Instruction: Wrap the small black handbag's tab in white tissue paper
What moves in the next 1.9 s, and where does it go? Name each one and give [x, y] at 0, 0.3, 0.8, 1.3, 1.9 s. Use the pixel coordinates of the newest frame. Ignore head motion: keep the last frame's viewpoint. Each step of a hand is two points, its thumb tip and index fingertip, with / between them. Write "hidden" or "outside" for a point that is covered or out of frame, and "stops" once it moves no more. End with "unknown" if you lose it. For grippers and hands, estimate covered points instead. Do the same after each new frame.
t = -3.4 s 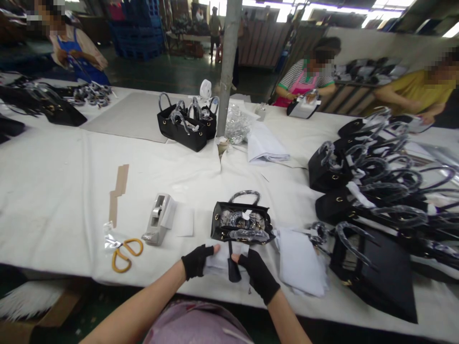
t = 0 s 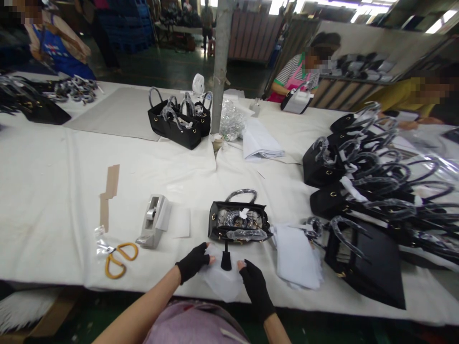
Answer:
white tissue paper sheet: [224, 277] [224, 276] [221, 275] [219, 270] [217, 259]
left hand: [215, 256]/[216, 250] [216, 255]/[216, 247] [213, 243]/[207, 249] [216, 246]/[218, 252] [220, 241]/[223, 245]
right hand: [239, 261]/[239, 270] [240, 263]/[239, 262] [237, 255]/[236, 257] [242, 252]/[240, 251] [228, 260]/[229, 254]

